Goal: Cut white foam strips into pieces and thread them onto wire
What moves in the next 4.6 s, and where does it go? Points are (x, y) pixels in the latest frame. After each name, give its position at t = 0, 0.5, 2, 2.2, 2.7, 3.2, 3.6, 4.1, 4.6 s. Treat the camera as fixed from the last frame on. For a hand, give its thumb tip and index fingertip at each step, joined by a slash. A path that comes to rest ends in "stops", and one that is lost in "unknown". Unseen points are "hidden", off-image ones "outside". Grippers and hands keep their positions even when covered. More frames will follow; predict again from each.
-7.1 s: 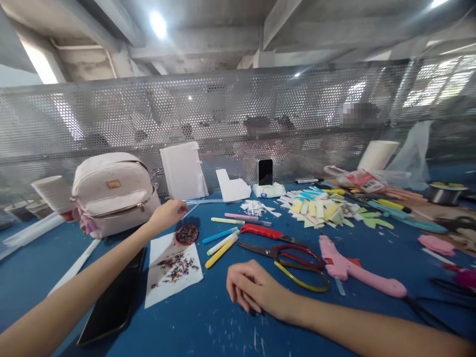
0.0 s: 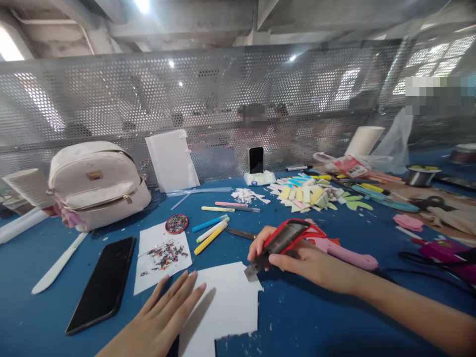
large white foam sheet: (224, 299) (224, 299) (221, 290) (216, 280) (207, 270) (201, 272) (227, 304) (240, 317) (229, 298)
red utility knife: (283, 240) (293, 251) (295, 244) (295, 244) (301, 276) (248, 237) (297, 254) (274, 273) (253, 290)
left hand: outside/(205, 286) outside/(205, 290) outside/(211, 292) outside/(214, 297) (224, 340)/(227, 339) (213, 346)/(220, 341) outside/(193, 347) (192, 322)/(204, 293) (201, 336)/(216, 305)
right hand: (265, 255)/(255, 258) (267, 265)/(265, 269) (261, 240)/(266, 251) (262, 239)/(262, 247) (261, 267)/(254, 261) (232, 240)/(226, 241) (265, 255)/(266, 264) unknown

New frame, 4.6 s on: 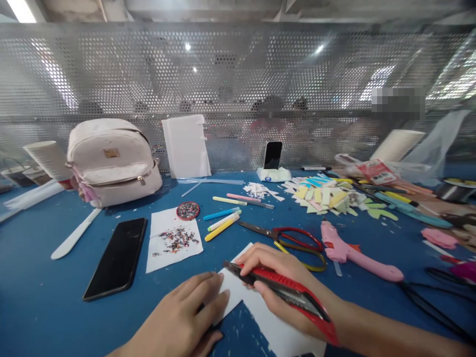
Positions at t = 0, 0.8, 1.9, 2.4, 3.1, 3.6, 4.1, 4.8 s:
red utility knife: (283, 290) (288, 315) (293, 341) (298, 356) outside (319, 353) (307, 340) (296, 338)
small white foam square: hidden hidden hidden hidden hidden (220, 294) (199, 311) (213, 308)
left hand: (214, 323)/(230, 296) (221, 308)/(229, 295) (221, 307)/(231, 294) (218, 308)/(231, 294) (217, 312)/(232, 300) (210, 303)/(224, 285) (179, 324)/(211, 290) (198, 317)/(213, 277)
right hand: (257, 284)/(245, 281) (258, 298)/(246, 298) (288, 332)/(261, 334) unknown

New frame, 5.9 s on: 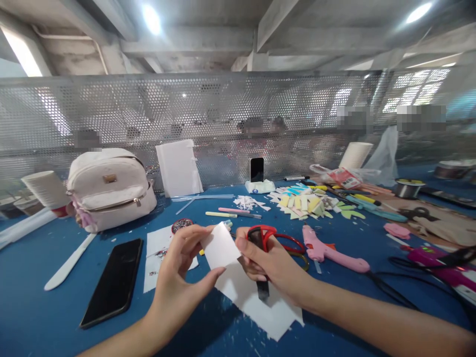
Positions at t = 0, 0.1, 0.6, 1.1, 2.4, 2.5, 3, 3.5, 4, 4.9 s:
red utility knife: (260, 257) (260, 258) (261, 279) (257, 262) (261, 257) (262, 256) (263, 245) (256, 259) (262, 262) (247, 187)
small white foam square: (221, 247) (221, 247) (224, 253) (219, 247) (239, 271) (238, 268) (218, 246) (222, 253) (227, 263) (243, 321)
left hand: (222, 262)/(206, 232) (221, 262)/(206, 233) (225, 271)/(206, 239) (220, 263)/(204, 236) (242, 301)/(230, 250) (245, 297)/(229, 250) (221, 257)/(211, 233) (221, 266)/(217, 239) (232, 279)/(223, 248) (241, 351)/(251, 296)
right hand: (231, 245)/(244, 249) (230, 242)/(241, 248) (240, 239)/(251, 258) (234, 245)/(245, 258) (236, 237)/(247, 255) (236, 234)/(247, 251) (236, 228)/(251, 243) (224, 248)/(242, 259) (233, 253)/(245, 267) (245, 193)/(246, 189)

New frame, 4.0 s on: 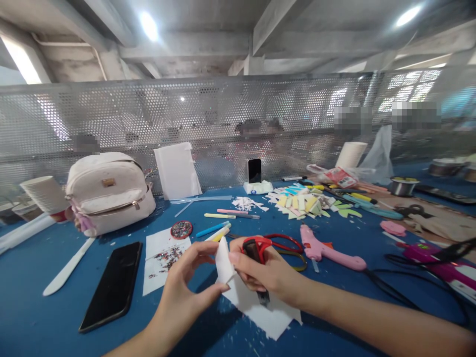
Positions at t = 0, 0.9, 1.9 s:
red utility knife: (257, 261) (245, 188) hidden
small white foam square: (224, 263) (240, 320) outside
left hand: (229, 279)/(220, 249) (238, 350)/(248, 295) outside/(267, 333)
right hand: (228, 252)/(241, 267) (243, 194)/(244, 190) unknown

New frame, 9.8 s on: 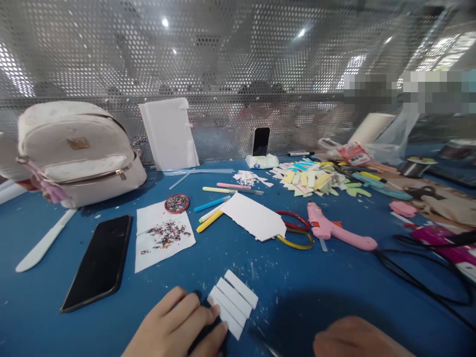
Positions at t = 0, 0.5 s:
left hand: (225, 332)/(229, 320) (228, 313)/(226, 313)

